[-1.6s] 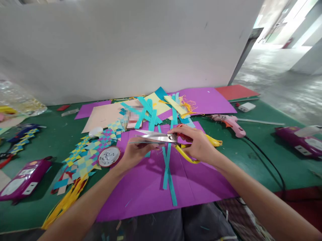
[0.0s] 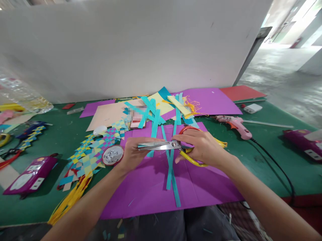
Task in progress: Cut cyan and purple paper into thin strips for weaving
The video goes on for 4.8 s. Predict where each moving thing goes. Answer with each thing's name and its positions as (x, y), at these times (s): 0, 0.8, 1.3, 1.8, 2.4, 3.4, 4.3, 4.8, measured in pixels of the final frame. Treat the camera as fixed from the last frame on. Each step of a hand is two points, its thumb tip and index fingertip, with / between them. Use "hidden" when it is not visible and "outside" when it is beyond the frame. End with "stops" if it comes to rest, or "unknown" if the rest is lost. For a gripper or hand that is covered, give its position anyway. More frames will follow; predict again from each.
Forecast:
red and yellow handled scissors: (178, 145) (179, 143) (176, 147) (176, 147) (194, 119) (183, 134) (187, 131) (187, 131)
long cyan paper strip: (153, 144) (150, 147) (150, 148) (151, 147) (181, 145) (169, 144) (166, 152) (168, 154)
left hand: (156, 148)/(162, 143) (158, 149)/(163, 146) (159, 151)/(164, 148) (161, 149)/(165, 148) (153, 136)/(155, 139) (147, 128)/(145, 134) (169, 153)/(169, 160) (169, 159)/(170, 165)
right hand: (176, 161)/(174, 140) (179, 162)/(175, 139) (175, 164)/(172, 142) (175, 155)/(175, 145) (190, 128)/(190, 119) (185, 133)/(186, 134) (185, 130)/(178, 128) (177, 147)/(174, 146)

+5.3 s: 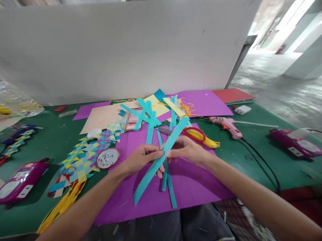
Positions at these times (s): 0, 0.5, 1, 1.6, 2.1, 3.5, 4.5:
long cyan paper strip: (162, 157) (160, 158) (158, 152) (159, 151) (157, 154) (144, 168) (132, 183)
right hand: (167, 156)/(165, 155) (164, 151)/(163, 153) (164, 147)/(165, 150) (164, 146)/(164, 150) (165, 144)/(166, 150) (166, 145)/(169, 151) (166, 142)/(171, 151)

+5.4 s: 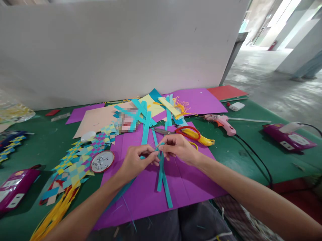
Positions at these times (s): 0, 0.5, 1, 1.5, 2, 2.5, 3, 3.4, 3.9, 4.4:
long cyan paper strip: (129, 183) (129, 184) (132, 180) (138, 174) (138, 173) (150, 161) (149, 161) (149, 161) (148, 161) (144, 169)
right hand: (158, 148)/(161, 151) (157, 149)/(163, 152) (171, 131)/(174, 134) (166, 138)/(169, 143) (158, 148)/(163, 153) (163, 140)/(170, 145) (162, 142)/(167, 146) (158, 148)/(165, 154) (158, 149)/(166, 156) (159, 151)/(166, 158)

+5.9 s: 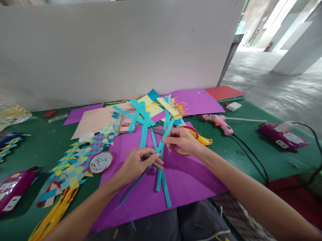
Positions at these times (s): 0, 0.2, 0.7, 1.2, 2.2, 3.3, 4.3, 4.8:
long cyan paper strip: (154, 158) (154, 161) (158, 154) (159, 153) (162, 146) (166, 141) (169, 137) (172, 133)
right hand: (162, 140)/(169, 145) (157, 150)/(165, 152) (160, 146)/(168, 149) (158, 151)/(165, 154) (159, 147)/(166, 151) (158, 151)/(168, 154) (158, 153)/(168, 158) (161, 149)/(169, 153)

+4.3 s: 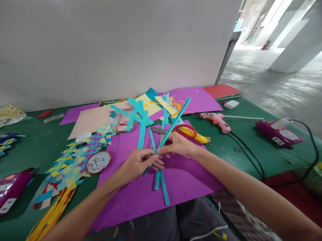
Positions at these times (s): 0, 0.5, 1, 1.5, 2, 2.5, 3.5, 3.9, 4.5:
long cyan paper strip: (167, 136) (170, 132) (172, 128) (174, 123) (176, 121) (175, 121) (171, 129) (162, 139) (156, 150)
right hand: (156, 152)/(166, 156) (158, 148)/(166, 152) (161, 144)/(170, 149) (157, 149)/(166, 154) (158, 147)/(166, 153) (157, 154)/(163, 157) (159, 145)/(168, 150) (154, 151)/(164, 154) (157, 148)/(166, 149)

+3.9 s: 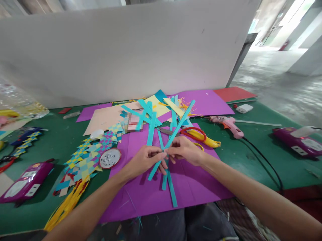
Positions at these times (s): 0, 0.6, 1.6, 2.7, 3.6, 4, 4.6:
long cyan paper strip: (172, 139) (166, 150) (152, 171) (157, 166) (160, 167) (171, 146) (168, 145)
left hand: (168, 155)/(167, 164) (168, 156)/(167, 164) (165, 156)/(164, 166) (165, 151)/(162, 159) (166, 157)/(156, 163) (166, 156)/(160, 166) (168, 156)/(169, 161)
right hand: (164, 151)/(174, 155) (167, 148)/(175, 150) (183, 127)/(191, 130) (167, 144)/(173, 151) (168, 148)/(177, 152) (179, 127)/(185, 132) (177, 124)/(181, 133)

